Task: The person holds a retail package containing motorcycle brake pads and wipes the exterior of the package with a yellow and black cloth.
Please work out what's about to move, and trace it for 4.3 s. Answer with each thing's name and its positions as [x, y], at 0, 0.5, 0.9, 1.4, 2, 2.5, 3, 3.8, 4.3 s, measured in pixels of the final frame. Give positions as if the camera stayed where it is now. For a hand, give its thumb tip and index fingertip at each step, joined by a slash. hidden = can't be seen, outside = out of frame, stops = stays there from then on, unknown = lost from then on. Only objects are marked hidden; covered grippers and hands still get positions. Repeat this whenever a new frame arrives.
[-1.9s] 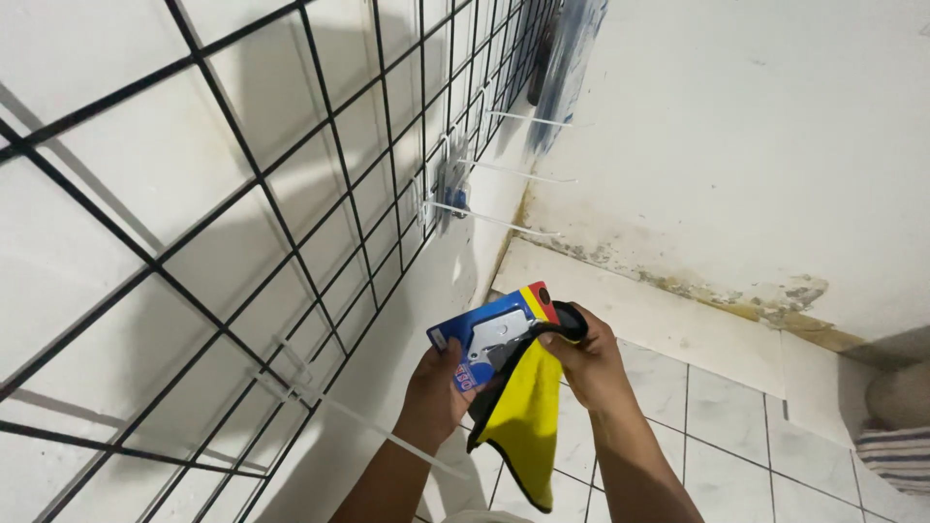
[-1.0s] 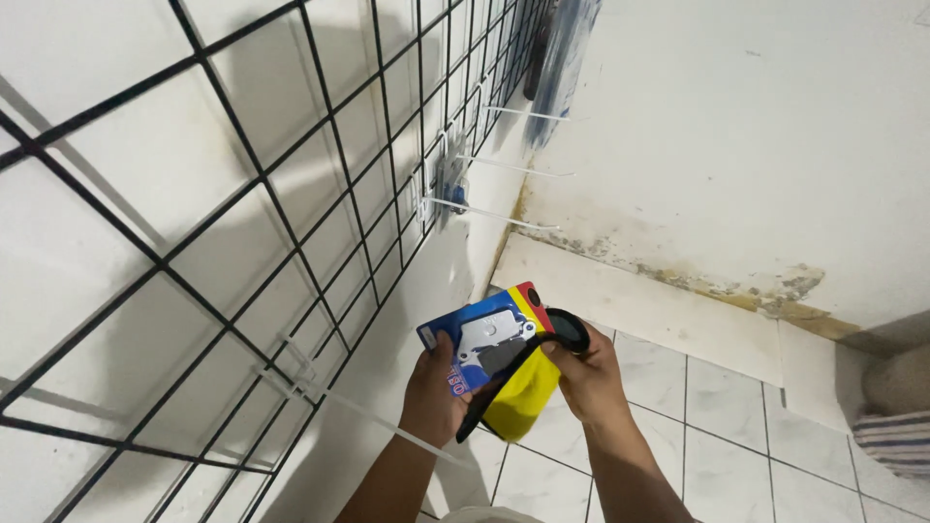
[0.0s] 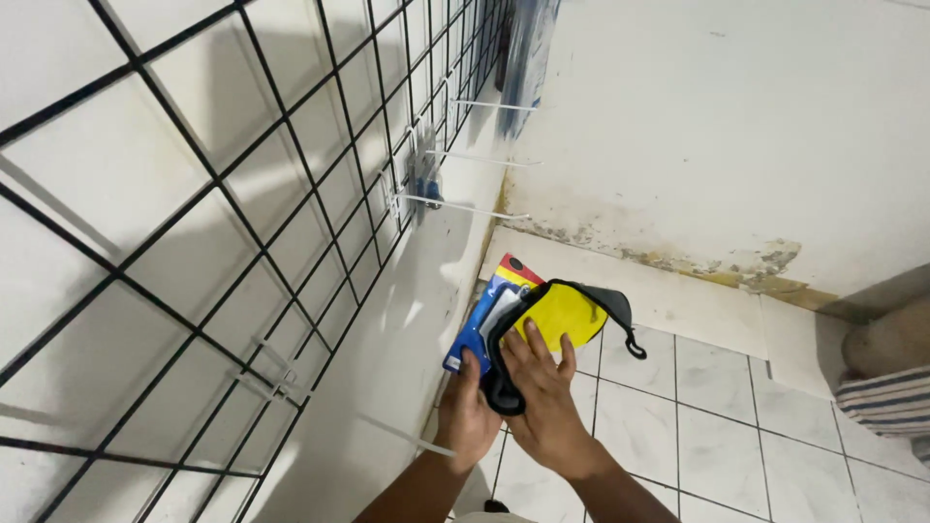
blue brake pad package: [494, 317] [500, 328] [495, 317] [506, 335] [504, 333] [502, 335] [505, 336] [506, 353] [504, 347]
yellow and black cloth: [557, 325] [529, 318] [533, 328] [529, 338] [541, 346] [566, 377] [515, 454] [543, 393] [546, 376]
left hand: [462, 359]/[497, 332] [479, 362]/[514, 328] [465, 357]/[503, 332] [488, 374]/[515, 335] [459, 366]/[496, 332] [454, 360]/[492, 325] [457, 382]/[484, 354] [479, 387]/[496, 339] [473, 383]/[493, 332]
right hand: [501, 404]/[499, 344] [510, 384]/[515, 330] [502, 399]/[501, 344] [509, 388]/[525, 327] [518, 418]/[525, 358] [537, 410]/[555, 349] [533, 445]/[529, 374] [555, 380]/[545, 340] [552, 368]/[543, 331]

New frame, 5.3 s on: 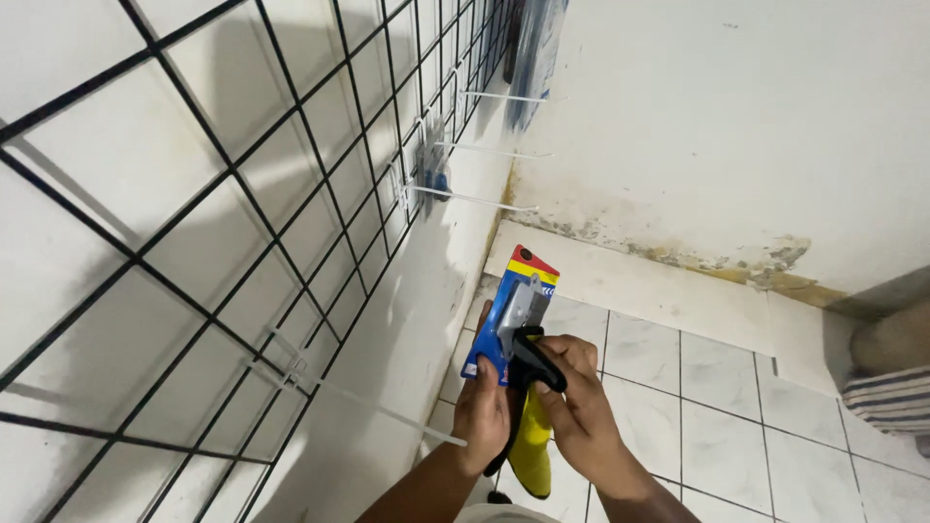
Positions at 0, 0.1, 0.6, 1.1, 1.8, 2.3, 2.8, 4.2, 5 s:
yellow and black cloth: [529, 410] [529, 399] [524, 372] [521, 358] [502, 374] [500, 363] [503, 380] [540, 380] [538, 347]
left hand: [480, 362]/[496, 316] [495, 376]/[479, 354] [478, 368]/[509, 337] [484, 364]/[506, 319] [423, 357]/[484, 339] [437, 371]/[491, 357] [457, 348]/[481, 309] [467, 351]/[488, 320] [482, 367]/[495, 330]
right hand: [540, 388]/[521, 360] [538, 393]/[521, 365] [509, 417]/[501, 370] [506, 408]/[497, 355] [496, 414]/[481, 373] [484, 397]/[475, 355] [505, 408]/[487, 372] [563, 370]/[544, 328] [544, 357]/[540, 309]

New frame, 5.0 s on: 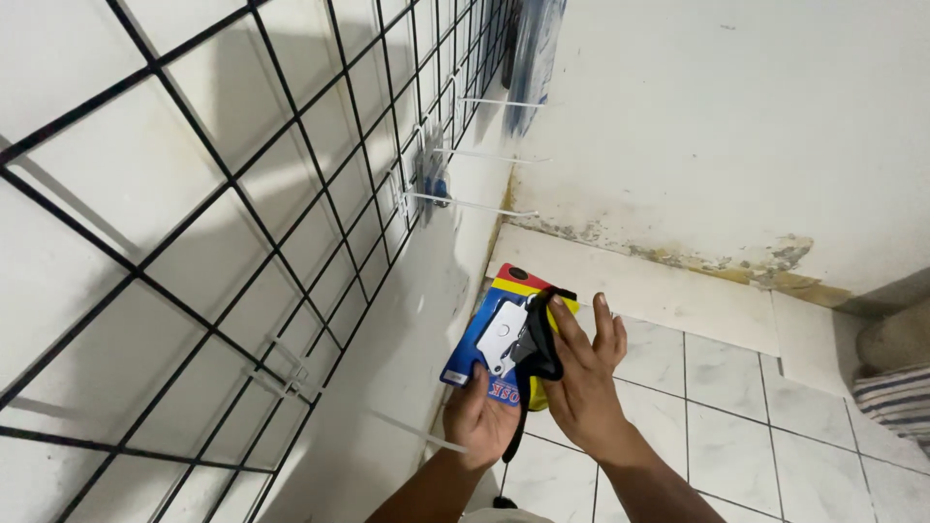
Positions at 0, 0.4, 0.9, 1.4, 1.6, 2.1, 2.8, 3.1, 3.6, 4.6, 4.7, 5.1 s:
blue brake pad package: [501, 334] [502, 336] [505, 327] [500, 335] [497, 330] [507, 329] [507, 331] [491, 330] [486, 323] [494, 326] [498, 328] [495, 337]
yellow and black cloth: [539, 354] [541, 342] [537, 343] [537, 350] [529, 365] [511, 389] [510, 389] [522, 405] [512, 381] [515, 372] [523, 371] [527, 366]
left hand: [483, 374]/[496, 337] [491, 377]/[509, 343] [488, 382]/[502, 358] [475, 377]/[498, 347] [466, 371]/[480, 320] [472, 374]/[502, 348] [467, 372]/[503, 345] [461, 374]/[467, 316] [454, 367]/[468, 313] [465, 378]/[490, 351] [486, 384]/[483, 366] [469, 383]/[492, 339]
right hand: [545, 365]/[541, 317] [532, 378]/[530, 323] [521, 395]/[509, 351] [519, 400]/[510, 359] [520, 409]/[504, 375] [506, 422]/[497, 384] [510, 410]/[494, 383] [533, 403]/[510, 370] [502, 411]/[496, 369] [516, 390]/[510, 340] [518, 384]/[515, 335] [529, 369]/[526, 323]

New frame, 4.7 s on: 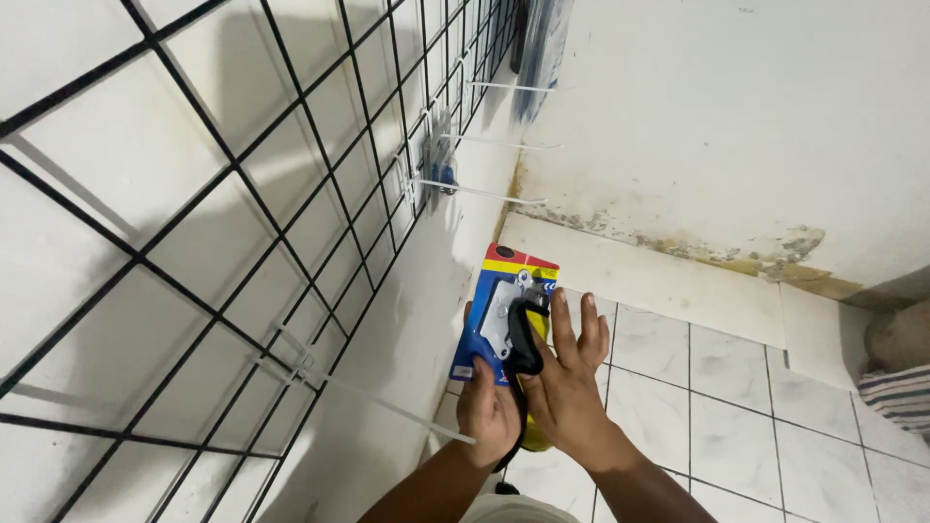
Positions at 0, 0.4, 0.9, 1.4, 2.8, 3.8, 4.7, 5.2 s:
yellow and black cloth: [529, 356] [533, 351] [534, 351] [536, 354] [530, 391] [528, 392] [525, 390] [535, 377]
left hand: [491, 369]/[488, 351] [474, 368]/[498, 325] [469, 363]/[481, 312] [462, 365]/[464, 311] [496, 344]/[483, 318] [495, 344]/[493, 328] [489, 342]/[492, 328] [484, 336]/[489, 328]
right hand: [524, 369]/[520, 320] [535, 354]/[531, 308] [531, 363]/[532, 310] [533, 370]/[534, 320] [542, 344]/[529, 332] [524, 354]/[525, 333] [523, 352]/[524, 324] [541, 336]/[541, 323]

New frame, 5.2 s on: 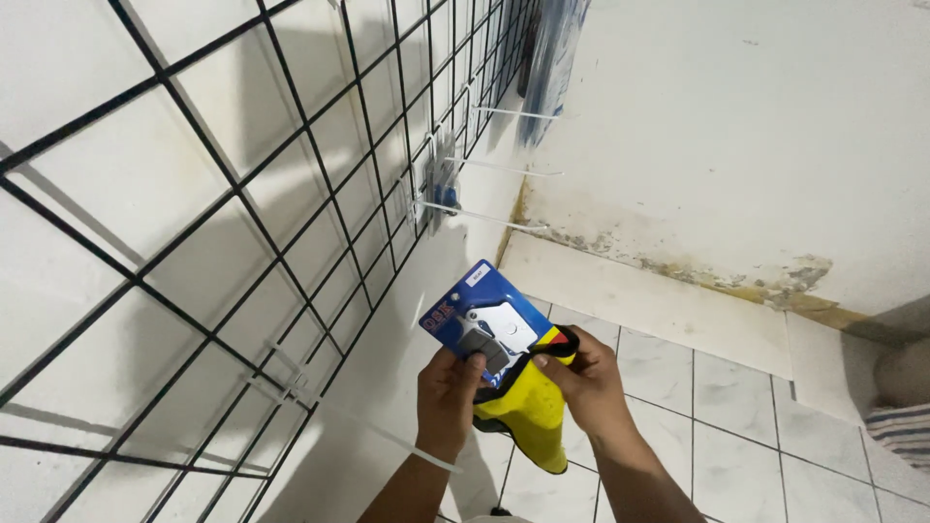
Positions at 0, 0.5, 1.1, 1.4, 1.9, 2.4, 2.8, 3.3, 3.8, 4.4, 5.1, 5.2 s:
blue brake pad package: [488, 325] [487, 317] [492, 321] [493, 325] [497, 336] [499, 343] [517, 357] [518, 353] [513, 349] [519, 389] stops
yellow and black cloth: [530, 402] [508, 411] [521, 392] [528, 415] [526, 419] [528, 420] [529, 395] [538, 397] [565, 375] [554, 406] [550, 387] [553, 393]
left hand: [481, 359]/[486, 351] [482, 357]/[477, 326] [483, 363]/[485, 335] [482, 367]/[481, 334] [482, 372]/[481, 338] [480, 376]/[482, 345] [502, 396]/[511, 367] [501, 390]/[508, 357] [497, 397]/[511, 358] [517, 412]/[523, 371] stops
right hand: [538, 361]/[539, 348] [517, 366]/[523, 347] [511, 376]/[526, 342] [536, 362]/[534, 346] [547, 361]/[543, 363] [540, 364]/[533, 352] [553, 346]/[549, 327] [552, 345]/[547, 322] [639, 350]/[608, 313] [543, 366]/[545, 356] [547, 353]/[556, 350] [550, 343]/[555, 346]

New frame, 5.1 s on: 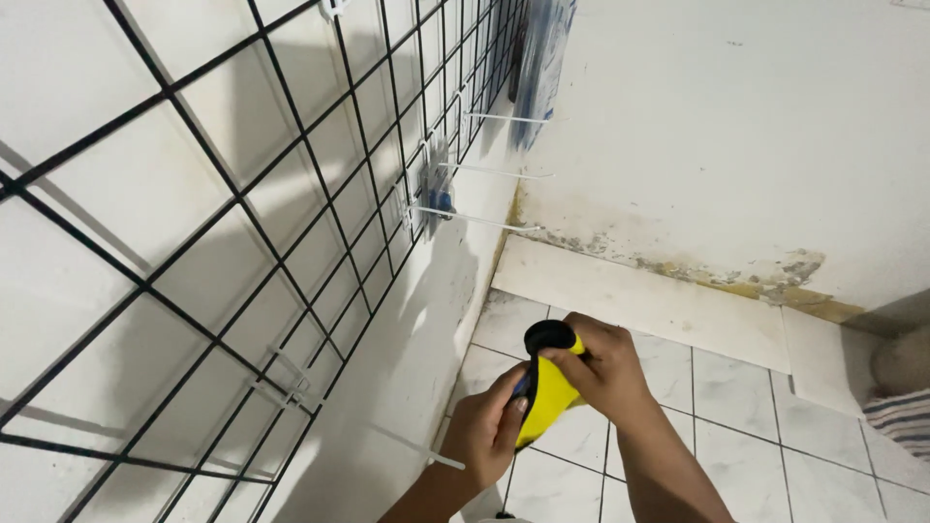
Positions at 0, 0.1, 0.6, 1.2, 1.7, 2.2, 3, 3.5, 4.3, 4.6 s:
blue brake pad package: [520, 385] [522, 383] [521, 370] [502, 344] [512, 331] [512, 330] [518, 330] [534, 342] [533, 343] [535, 350]
yellow and black cloth: [549, 385] [553, 392] [558, 383] [532, 394] [532, 384] [527, 398] [529, 396] [534, 383] [542, 399] [539, 398]
left hand: [519, 406]/[525, 369] [520, 405]/[528, 367] [498, 391]/[507, 352] [472, 366]/[477, 329] [490, 360]/[489, 324] [511, 382]/[490, 325] [495, 375]/[496, 333] [511, 390]/[511, 355] stops
right hand: [545, 352]/[554, 349] [548, 342]/[553, 345] [562, 355]/[563, 328] [540, 366]/[537, 344] [530, 367]/[543, 325] [537, 352]/[540, 317] [528, 362]/[538, 336] [545, 360]/[549, 337] [544, 371]/[550, 339] [547, 368]/[554, 342]

